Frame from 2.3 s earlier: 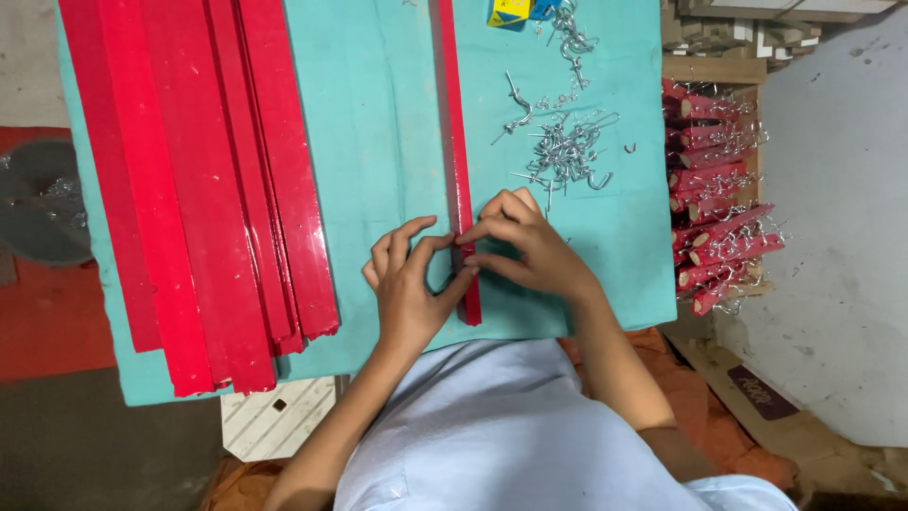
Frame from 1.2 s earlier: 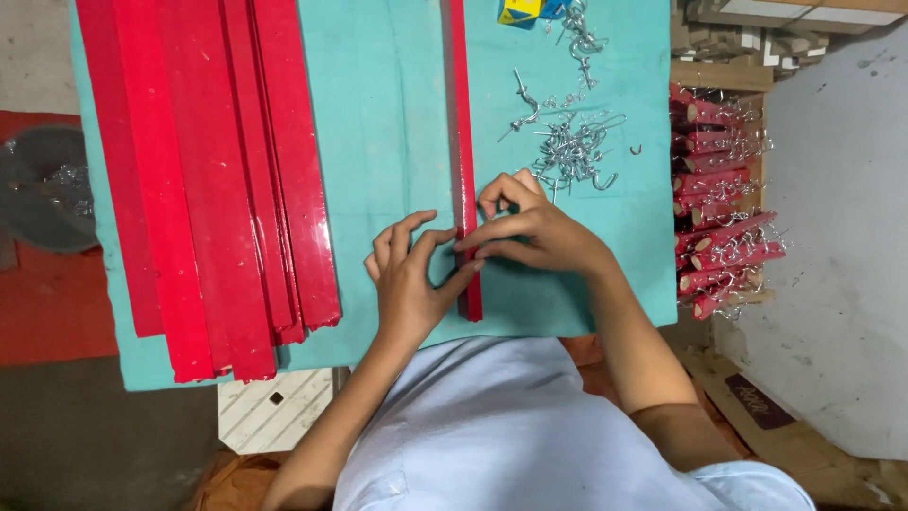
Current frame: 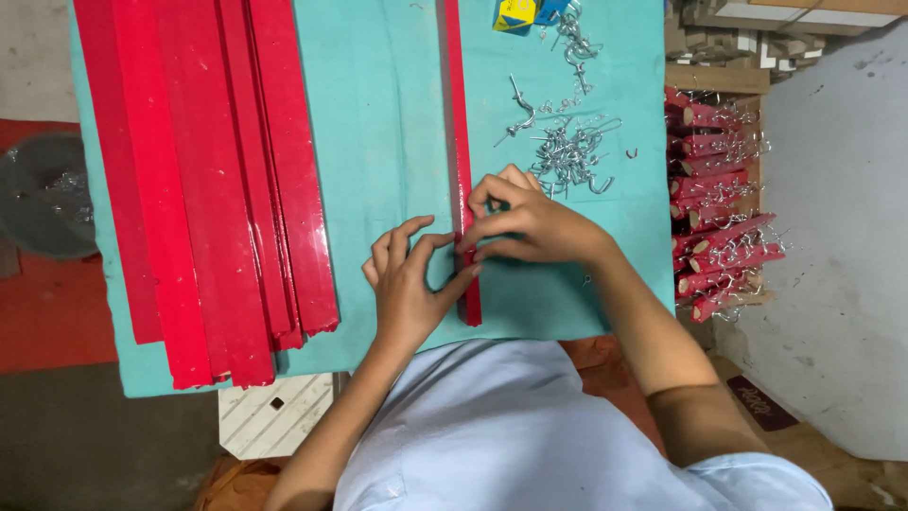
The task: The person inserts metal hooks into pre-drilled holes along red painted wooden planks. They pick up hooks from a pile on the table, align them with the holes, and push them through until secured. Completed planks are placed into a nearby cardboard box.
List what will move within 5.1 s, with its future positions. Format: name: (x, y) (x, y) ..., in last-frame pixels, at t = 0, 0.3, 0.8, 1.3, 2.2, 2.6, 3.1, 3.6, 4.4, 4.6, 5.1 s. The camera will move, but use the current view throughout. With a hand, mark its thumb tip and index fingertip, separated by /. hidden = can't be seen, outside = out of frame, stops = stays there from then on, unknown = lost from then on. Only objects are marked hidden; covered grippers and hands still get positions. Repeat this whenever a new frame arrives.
red painted wooden plank: (458, 142) (455, 142) (460, 147) (467, 138) (464, 169) stops
small metal screw eye: (465, 254) (467, 260) (471, 261) (477, 259) (475, 291) (477, 290) (474, 281) stops
small metal screw eye: hidden hidden hidden hidden (536, 110) (484, 35) (465, 34) (461, 27) (468, 33) (470, 34) (462, 35)
left hand: (475, 275)/(453, 244) (474, 275)/(453, 244) (478, 282)/(454, 245) (479, 286)/(456, 246) (472, 176)/(446, 112) (478, 99)/(445, 40) (468, 102)/(443, 35) (468, 102)/(443, 34) (472, 106)/(445, 33) (468, 101)/(442, 32) (469, 103)/(444, 41)
right hand: (471, 256)/(468, 243) (463, 262)/(456, 259) (465, 266)/(463, 256) (484, 272)/(467, 247) (534, 108)/(541, 102) (480, 35)/(489, 26) (469, 34)/(472, 31) (472, 32)/(465, 26) (470, 34)/(476, 17) (471, 57)/(467, 21) (474, 35)/(463, 30)

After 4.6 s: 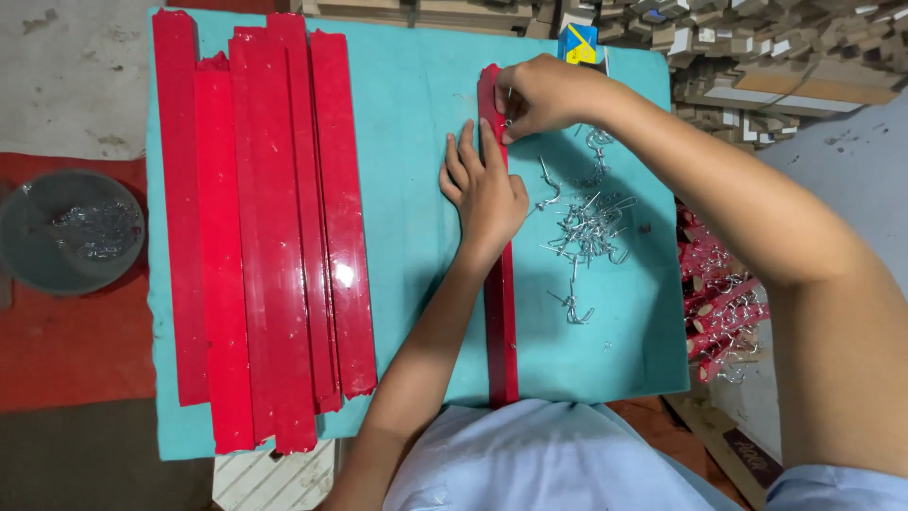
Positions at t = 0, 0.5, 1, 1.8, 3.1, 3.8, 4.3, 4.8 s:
right hand: (508, 143)/(505, 112) (512, 124)/(502, 120) (511, 152)/(519, 131) (503, 127)/(517, 145) (518, 115)/(517, 120) (504, 117)/(514, 152) (514, 133)/(516, 135) (517, 130)/(512, 110)

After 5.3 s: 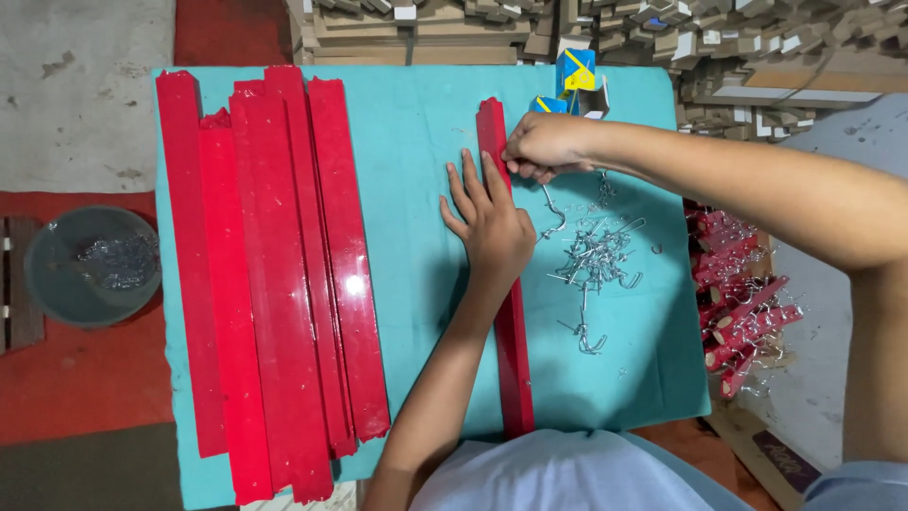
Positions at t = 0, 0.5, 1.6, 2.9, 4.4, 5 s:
small metal screw eye: (508, 156) (506, 156) (506, 155) (504, 153) (506, 152) (464, 179)
right hand: (503, 154)/(514, 172) (520, 150)/(514, 156) (501, 158)/(514, 178) (499, 156)/(521, 171) (513, 153)/(504, 154) (528, 179)/(540, 183)

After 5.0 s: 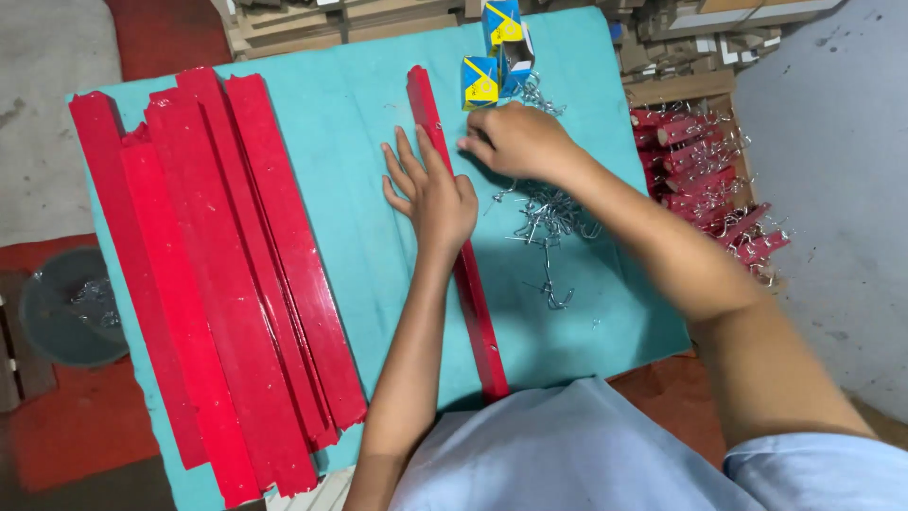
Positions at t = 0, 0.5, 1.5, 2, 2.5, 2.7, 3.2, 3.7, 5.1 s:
red painted wooden plank: (455, 234) (454, 237) (439, 255) (437, 251) stops
small metal screw eye: (495, 348) (482, 355) (440, 357) stops
tangled bunch of metal hooks: (550, 213) (540, 211) (550, 201) (547, 208) (545, 211) (538, 214) (528, 214) (517, 214) (510, 210)
left hand: (457, 186)/(420, 130) (445, 184)/(417, 131) (424, 211)/(400, 179) (427, 213)/(400, 177) (433, 217)/(402, 177) (442, 216)/(409, 172) (532, 246)/(529, 221) (514, 225)/(520, 220) (506, 210)/(505, 185)
right hand: (464, 143)/(479, 145) (525, 200)/(537, 195) (576, 155)/(568, 156) (577, 174)/(568, 178) (561, 178)/(553, 182) (549, 212)/(548, 191) (539, 197)/(541, 181) (529, 219)/(531, 200) (514, 215)/(520, 203)

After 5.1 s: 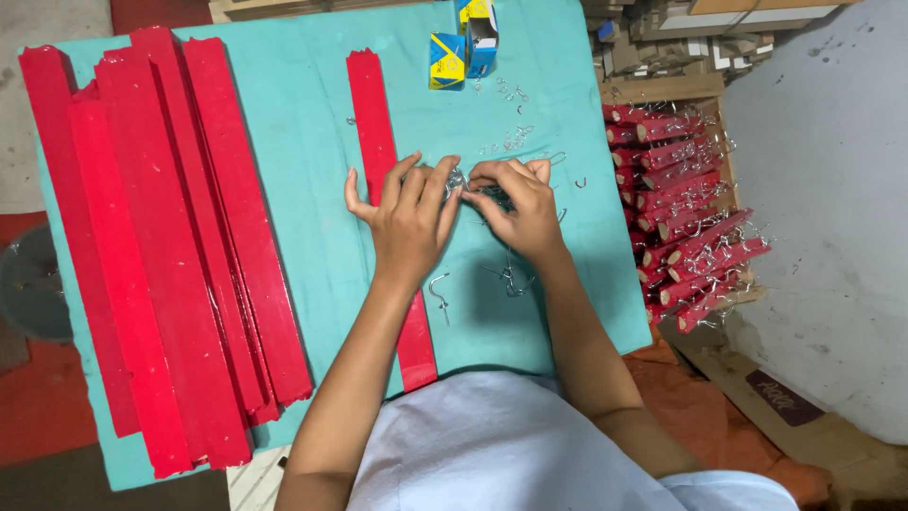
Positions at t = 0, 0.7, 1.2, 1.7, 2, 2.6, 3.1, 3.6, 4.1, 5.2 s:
tangled bunch of metal hooks: (461, 185) (468, 180) (461, 187) (455, 186) (454, 185) (452, 185) (454, 184) (447, 184) stops
left hand: (455, 183)/(453, 157) (471, 205)/(460, 165) (465, 202)/(460, 185) (455, 196)/(457, 184) (449, 191)/(448, 177) (452, 198)/(449, 159) (451, 203)/(449, 168) (447, 192)/(441, 165) (434, 194)/(419, 150) (420, 181)/(417, 136)
right hand: (466, 190)/(470, 177) (488, 183)/(493, 159) (469, 194)/(468, 163) (465, 195)/(464, 177) (461, 201)/(467, 185) (465, 191)/(461, 194) (469, 192)/(463, 191) (461, 197)/(456, 194) (456, 191)/(454, 184) (463, 183)/(454, 177)

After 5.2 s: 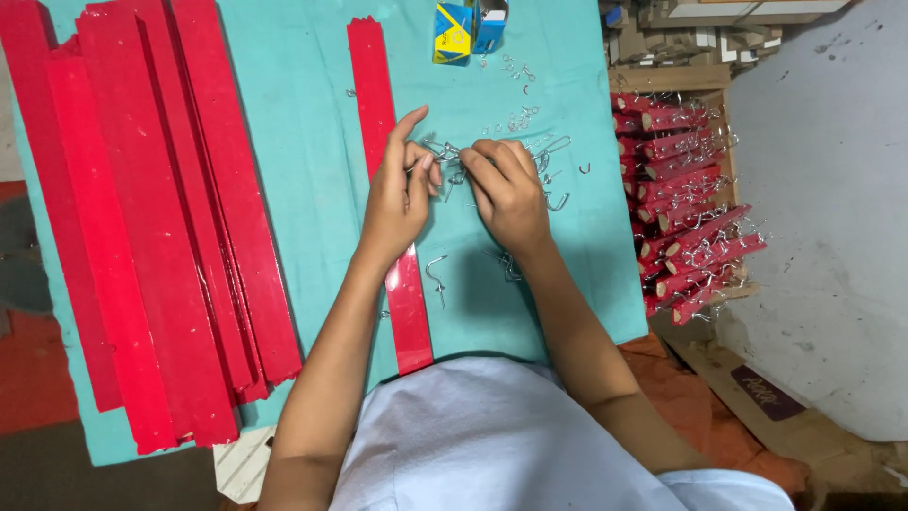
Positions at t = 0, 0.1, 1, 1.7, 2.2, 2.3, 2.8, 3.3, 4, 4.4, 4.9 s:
tangled bunch of metal hooks: (448, 158) (448, 157) (454, 165) (455, 176) (459, 176) (458, 174) (452, 171) (453, 168) (498, 160) (481, 160) (475, 158)
left hand: (424, 157)/(423, 109) (417, 154)/(423, 113) (416, 166)/(444, 152) (440, 177)/(454, 165) (450, 184)/(458, 158) (452, 183)/(458, 158) (441, 176)/(448, 148) (448, 172)/(446, 140) (481, 169)/(461, 99) (466, 154)/(456, 124) (458, 155)/(448, 138)
right hand: (468, 161)/(459, 155) (467, 164)/(458, 158) (464, 170)/(457, 160) (470, 174)/(462, 166) (472, 171)/(460, 171) (473, 169)/(460, 171) (466, 166)/(454, 163) (470, 165)/(458, 158) (515, 143)/(509, 134) (502, 160)/(486, 150) (491, 172)/(491, 154)

